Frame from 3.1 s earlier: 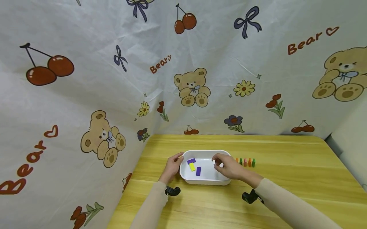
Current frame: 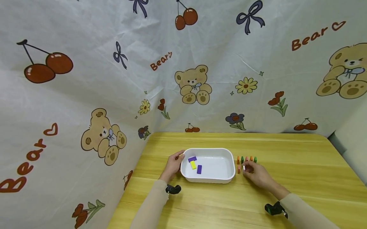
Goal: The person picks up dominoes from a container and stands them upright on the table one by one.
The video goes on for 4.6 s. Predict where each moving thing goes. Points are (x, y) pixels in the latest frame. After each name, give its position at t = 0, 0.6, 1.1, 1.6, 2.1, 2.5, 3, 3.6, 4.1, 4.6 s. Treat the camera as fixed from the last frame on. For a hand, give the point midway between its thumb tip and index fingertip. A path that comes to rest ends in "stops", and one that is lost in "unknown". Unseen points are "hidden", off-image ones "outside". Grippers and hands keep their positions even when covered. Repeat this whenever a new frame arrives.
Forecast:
right hand: (246, 171) (246, 171) (248, 171) (247, 168) (242, 168) (235, 166) (228, 165) (220, 166) (216, 165) (210, 163)

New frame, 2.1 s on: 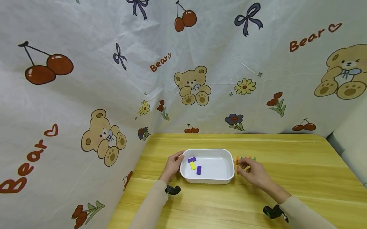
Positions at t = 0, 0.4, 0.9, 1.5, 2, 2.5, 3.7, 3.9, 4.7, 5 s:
right hand: (241, 168) (234, 167) (227, 166) (219, 166) (215, 165) (209, 163) (201, 168) (201, 168) (201, 174) (200, 175)

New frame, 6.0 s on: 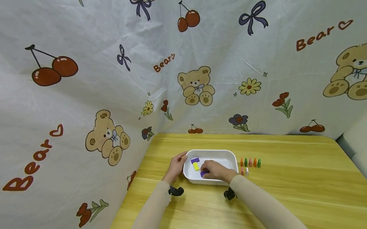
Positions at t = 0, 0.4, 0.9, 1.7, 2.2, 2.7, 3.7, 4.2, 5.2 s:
purple domino: (204, 173) (205, 170) (206, 165) (207, 162) (211, 163) (218, 163) (234, 161) (244, 162) (253, 168)
right hand: (205, 176) (206, 173) (206, 166) (207, 166) (212, 167) (218, 167) (235, 165) (245, 164) (255, 171)

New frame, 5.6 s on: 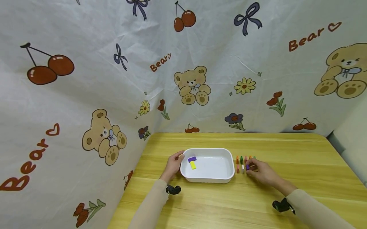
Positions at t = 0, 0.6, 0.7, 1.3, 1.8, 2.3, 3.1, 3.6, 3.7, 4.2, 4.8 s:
right hand: (249, 170) (249, 170) (249, 170) (248, 169) (242, 164) (233, 164) (215, 164) (210, 160) (209, 159) (205, 160) (196, 163)

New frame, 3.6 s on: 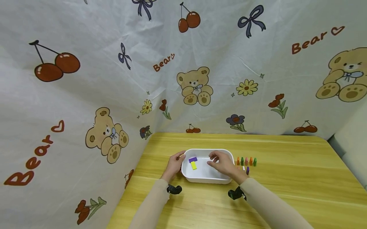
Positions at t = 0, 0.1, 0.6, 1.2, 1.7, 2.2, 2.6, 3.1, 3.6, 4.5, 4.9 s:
yellow domino: (194, 165) (194, 165) (194, 165) (194, 165) (193, 163) (193, 164) (195, 164) (196, 164) (196, 161) (201, 163) (202, 163)
right hand: (211, 161) (211, 160) (206, 161) (197, 163) (195, 165) (195, 166) (197, 166) (199, 166) (199, 163) (202, 164) (204, 165)

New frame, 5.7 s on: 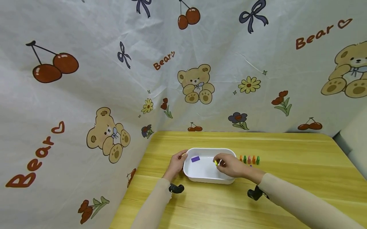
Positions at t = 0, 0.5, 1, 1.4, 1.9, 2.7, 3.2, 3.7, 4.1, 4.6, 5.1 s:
yellow domino: (216, 163) (226, 162) (234, 160) (245, 160) (253, 161) (255, 165) stops
right hand: (218, 166) (228, 165) (235, 163) (245, 163) (253, 163) (257, 168) (257, 170) (257, 170) (258, 170) (258, 170) (255, 167)

